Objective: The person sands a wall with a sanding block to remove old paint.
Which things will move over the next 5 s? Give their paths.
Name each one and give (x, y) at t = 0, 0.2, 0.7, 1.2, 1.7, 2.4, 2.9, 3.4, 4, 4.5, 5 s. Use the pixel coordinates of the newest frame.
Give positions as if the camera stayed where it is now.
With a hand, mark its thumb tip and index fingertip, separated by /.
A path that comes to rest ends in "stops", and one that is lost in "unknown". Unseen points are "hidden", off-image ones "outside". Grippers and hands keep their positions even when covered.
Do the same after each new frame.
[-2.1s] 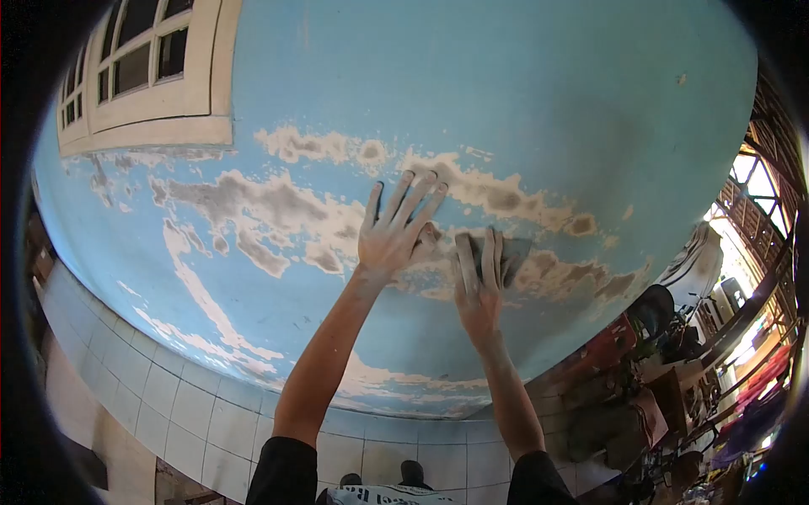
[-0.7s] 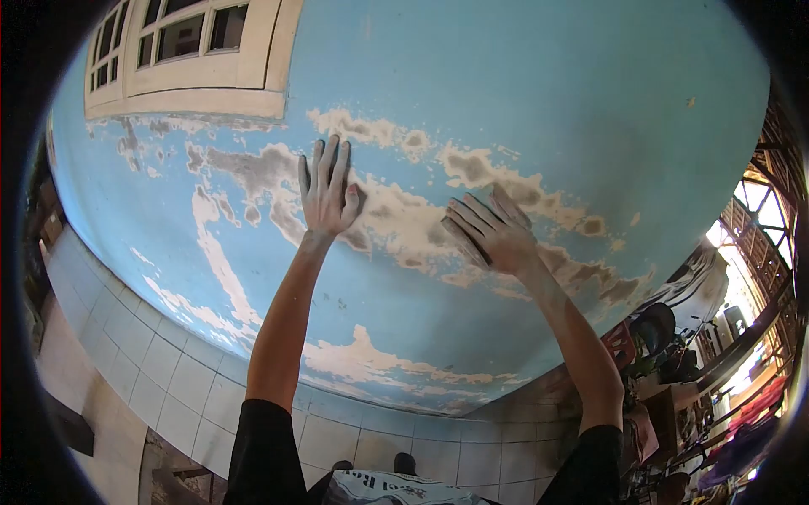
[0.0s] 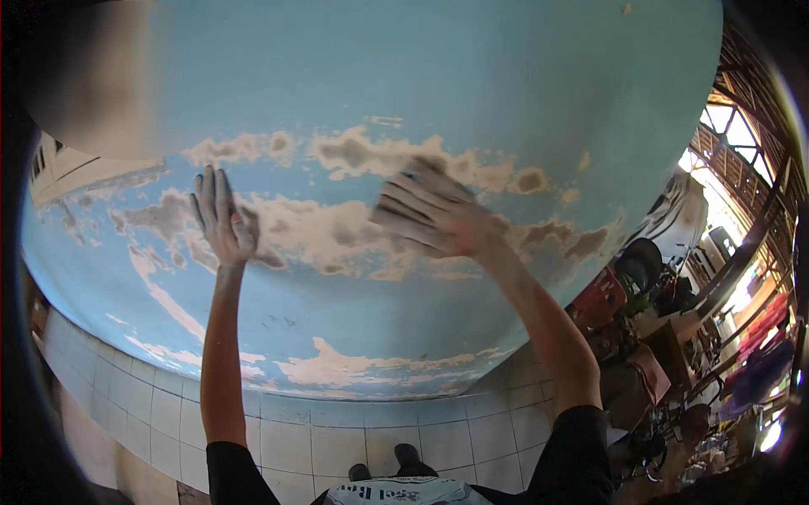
sandpaper-wrapped sanding block: (417, 202) (543, 233) (503, 211) (457, 206) (238, 167) (273, 181) (326, 202) (448, 221) (279, 204) (308, 213) (427, 231)
left hand: (234, 213)/(220, 170) (235, 214)/(222, 172) (321, 218)/(309, 179) (254, 242)/(238, 209) (177, 219)/(163, 192) (180, 220)/(173, 192) stops
right hand: (402, 232)/(377, 215) (524, 250)/(516, 229) (496, 235)/(481, 219) (449, 231)/(427, 216) (247, 198)/(211, 181) (272, 210)/(242, 187) (320, 224)/(294, 203) (389, 235)/(392, 219) (281, 246)/(287, 215) (297, 243)/(295, 221) (378, 225)/(393, 205)

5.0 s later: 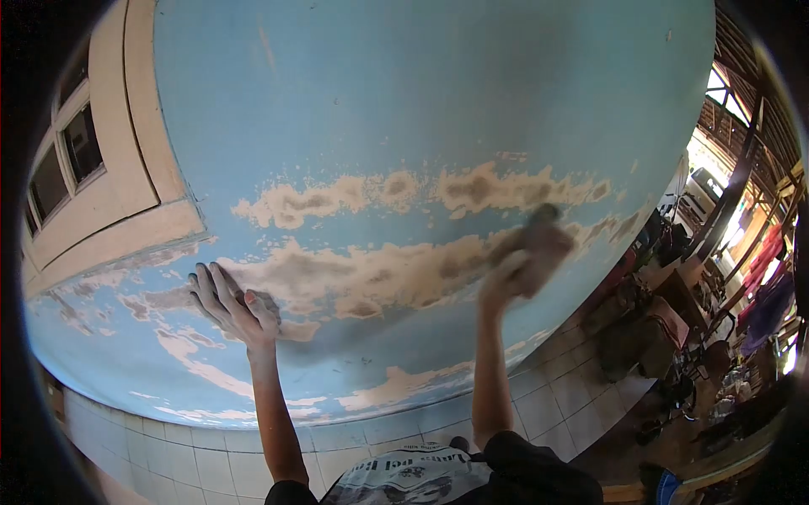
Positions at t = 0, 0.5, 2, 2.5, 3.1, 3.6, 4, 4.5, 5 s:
sandpaper-wrapped sanding block: (536, 252) (495, 249) (426, 245) (415, 233) (552, 248) (533, 241) (286, 276) (279, 237) (325, 163)
left hand: (246, 295)/(209, 262) (246, 296)/(210, 264) (245, 293)/(212, 264) (247, 294)/(213, 264) (248, 295)/(214, 264) (246, 293)/(213, 266) (220, 317)/(187, 289) (173, 316)/(146, 289) (182, 301)/(156, 273)
right hand: (487, 254)/(492, 231) (467, 259)/(491, 242) (417, 283)/(409, 278) (410, 266)/(412, 252) (510, 247)/(519, 241) (495, 259)/(496, 243) (288, 273)/(254, 240) (289, 250)/(275, 226) (322, 224)/(303, 211)

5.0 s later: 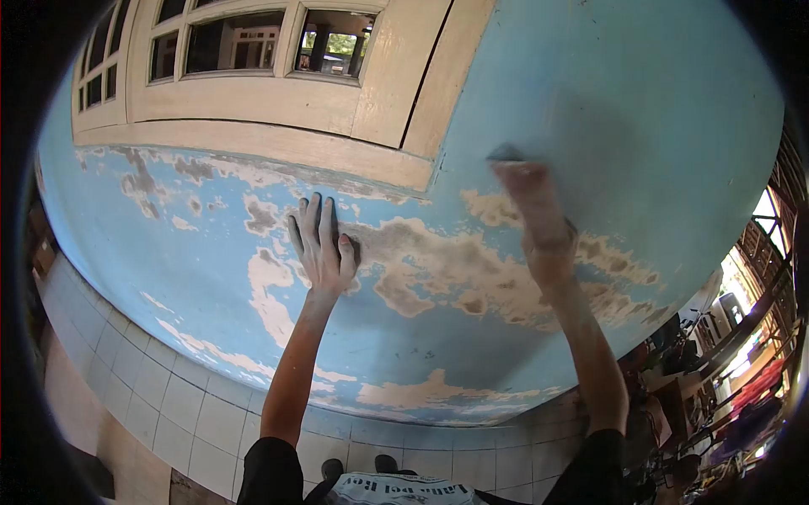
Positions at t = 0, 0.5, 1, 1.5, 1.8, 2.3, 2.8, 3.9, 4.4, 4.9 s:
sandpaper-wrapped sanding block: (528, 196) (418, 262) (378, 256) (290, 256) (279, 263) (279, 277) (246, 268) (251, 276) (286, 286) (262, 276)
left hand: (342, 234)/(327, 199) (425, 297)/(432, 263) (384, 275)/(377, 236) (300, 273)/(285, 244) (293, 275)/(274, 250) (286, 289)/(270, 265) (263, 281)/(252, 264) (264, 281)/(252, 264) (297, 305)/(282, 271) (279, 292)/(271, 270)
right hand: (513, 232)/(492, 217) (445, 284)/(426, 264) (443, 212)/(416, 193) (306, 200)/(295, 197) (278, 197)/(261, 192) (278, 193)/(260, 185) (281, 196)/(262, 189) (249, 233)/(238, 226) (244, 236)/(238, 228) (243, 234)/(228, 224)

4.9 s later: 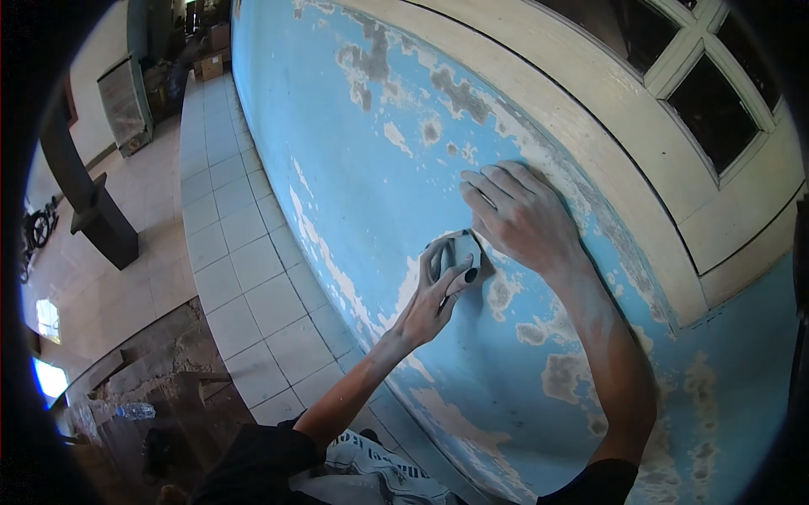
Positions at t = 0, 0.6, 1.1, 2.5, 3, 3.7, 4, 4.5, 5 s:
sandpaper-wrapped sanding block: (455, 258) (453, 250) (454, 250) (467, 267) (427, 213) (468, 227) (435, 181) (441, 167) (475, 196)
left hand: (460, 286)/(470, 261) (454, 271)/(441, 226) (461, 283)/(457, 247) (460, 280)/(460, 247) (438, 245)/(420, 208) (466, 263)/(459, 216) (449, 216)/(435, 185) (454, 201)/(432, 161) (497, 237)/(489, 190)
right hand: (479, 210)/(471, 187) (480, 208)/(466, 180) (504, 192)/(496, 167) (496, 200)/(482, 167) (494, 201)/(482, 168) (500, 195)/(490, 167) (505, 186)/(498, 162) (523, 162)/(515, 136) (534, 160)/(528, 141)

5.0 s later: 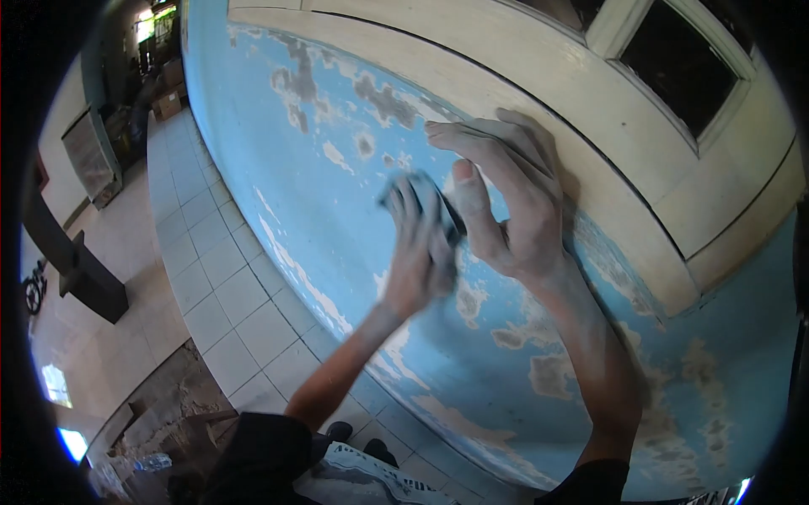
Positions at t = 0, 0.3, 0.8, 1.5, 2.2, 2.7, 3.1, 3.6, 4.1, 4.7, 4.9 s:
sandpaper-wrapped sanding block: (420, 206) (400, 168) (458, 282) (454, 291) (470, 323) (454, 297) (452, 298) (419, 251) (455, 319) (417, 299) (374, 266)
left hand: (451, 246)/(435, 197) (442, 204)/(411, 154) (490, 308)/(489, 271) (473, 306)/(475, 283) (478, 340)/(484, 309) (473, 324)/(470, 285) (463, 320)/(455, 282) (448, 287)/(447, 260) (465, 348)/(457, 309) (432, 333)/(424, 319) (396, 288)/(384, 282)
right hand: (455, 166)/(446, 145) (451, 190)/(443, 160) (443, 199)/(441, 171) (444, 215)/(443, 184) (430, 208)/(424, 194) (421, 218)/(430, 204) (421, 218)/(431, 205) (433, 214)/(427, 202) (432, 215)/(439, 212) (425, 222)/(430, 210) (426, 205)/(431, 195)

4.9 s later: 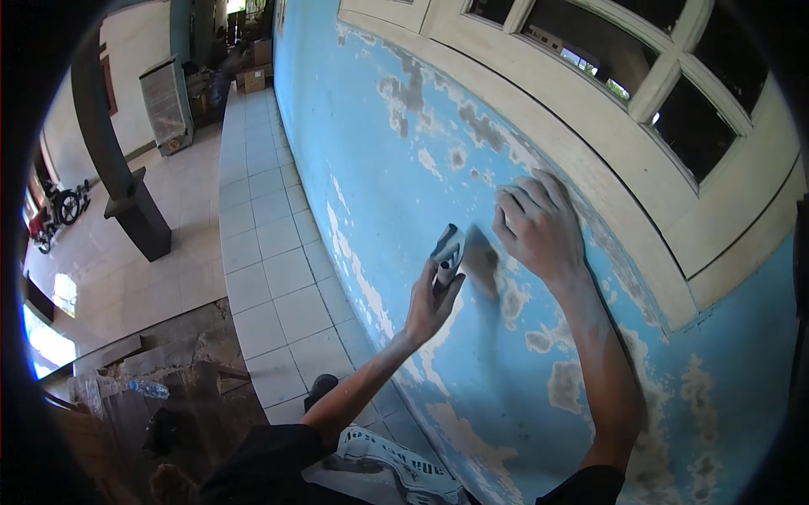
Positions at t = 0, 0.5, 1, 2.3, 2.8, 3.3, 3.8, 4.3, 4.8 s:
sandpaper-wrapped sanding block: (446, 254) (417, 177) (417, 110) (429, 110) (413, 87) (417, 92) (437, 134) (409, 127) (429, 86)
left hand: (459, 276)/(450, 269) (429, 193)/(422, 168) (432, 124)/(429, 101) (437, 121)/(435, 90) (424, 96)/(423, 74) (430, 107)/(431, 81) (439, 151)/(447, 121) (421, 140)/(421, 116) (448, 100)/(415, 63)
right hand: (502, 209)/(507, 203) (511, 203)/(510, 183) (527, 198)/(521, 177) (531, 198)/(523, 167) stops

